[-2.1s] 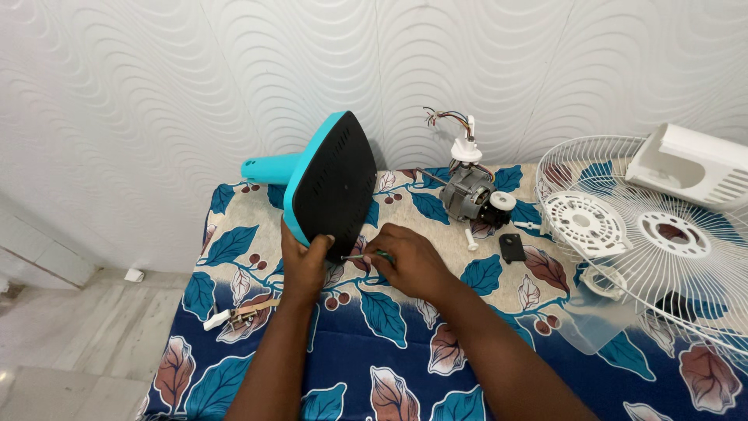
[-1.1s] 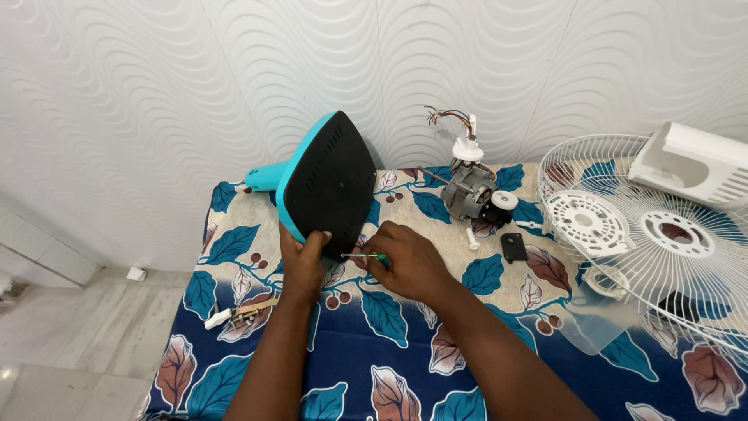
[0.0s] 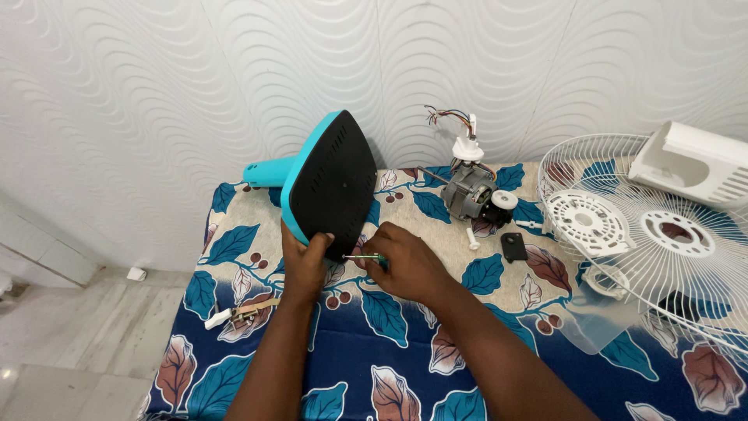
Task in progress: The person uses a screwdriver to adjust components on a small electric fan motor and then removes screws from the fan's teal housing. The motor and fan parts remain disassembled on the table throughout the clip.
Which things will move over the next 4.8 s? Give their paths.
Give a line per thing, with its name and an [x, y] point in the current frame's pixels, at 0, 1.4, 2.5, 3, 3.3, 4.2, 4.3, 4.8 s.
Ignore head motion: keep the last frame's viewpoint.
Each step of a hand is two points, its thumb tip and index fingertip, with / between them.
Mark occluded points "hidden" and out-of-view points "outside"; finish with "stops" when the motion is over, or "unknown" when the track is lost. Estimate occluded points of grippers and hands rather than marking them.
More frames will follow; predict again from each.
green-handled screwdriver: [376, 257] [368, 262] [367, 259] [360, 257] [359, 260] [380, 246] [380, 245] [393, 238]
left hand: [328, 237]/[308, 202] [334, 240]/[311, 201] [338, 240]/[317, 199] [341, 240]/[321, 202] [338, 238]/[319, 200] [322, 236]/[312, 204] [320, 232]/[306, 201] [325, 227]/[282, 209]
right hand: [363, 266]/[367, 256] [356, 268]/[357, 256] [356, 266]/[358, 256] [355, 265]/[359, 254] [358, 266]/[358, 255] [370, 250]/[367, 239] [371, 249]/[366, 236] [371, 240]/[374, 228]

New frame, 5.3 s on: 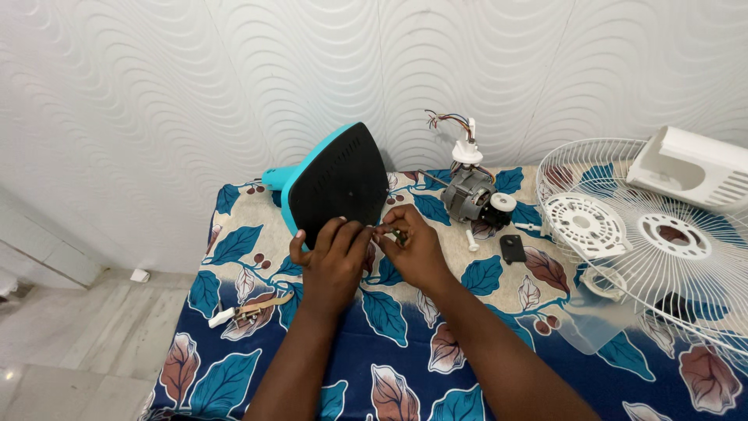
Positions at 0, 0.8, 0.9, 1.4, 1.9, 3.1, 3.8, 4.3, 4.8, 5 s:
teal fan base with black bottom plate: [334, 193] [334, 193] [334, 193] [334, 193] [334, 193] [334, 193] [334, 193] [318, 209] [309, 219] [307, 219]
green-handled screwdriver: [394, 233] [393, 237] [392, 238] [393, 241] [392, 242] [390, 243] [392, 223] [397, 214] [406, 225] [405, 225]
left hand: [365, 239]/[365, 228] [365, 259]/[361, 252] [352, 275]/[349, 262] [276, 307]/[276, 296] [228, 330]/[240, 316] [249, 330]/[240, 309] [344, 247]/[296, 222] [301, 240]/[290, 247] [291, 236]/[273, 238] [281, 226]/[266, 217]
right hand: [376, 238]/[386, 222] [376, 237]/[387, 219] [377, 238]/[385, 220] [377, 241]/[383, 222] [375, 241]/[381, 222] [377, 241]/[380, 225] [384, 226]/[378, 205] [393, 224]/[396, 203] [400, 226]/[407, 221] [400, 225]/[406, 223]

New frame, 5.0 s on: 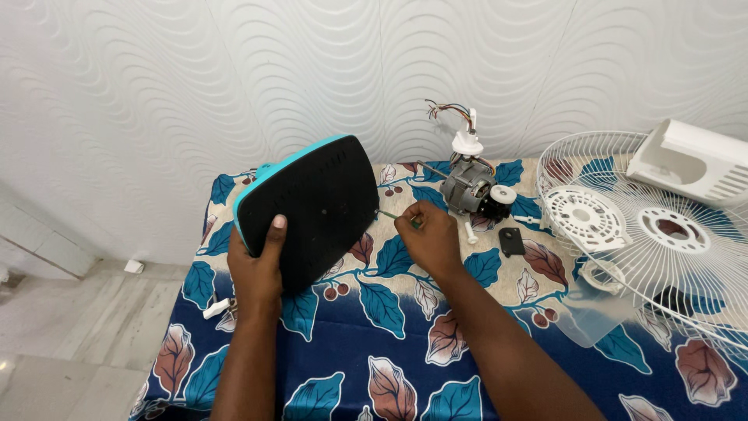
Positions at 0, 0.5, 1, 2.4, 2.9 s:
left hand: [282, 219]/[266, 210] [276, 232]/[282, 226] [274, 235]/[281, 222] stops
right hand: [401, 220]/[406, 218] [405, 218]/[410, 221] [402, 222]/[407, 222] [403, 215]/[406, 225] [397, 215]/[403, 238]

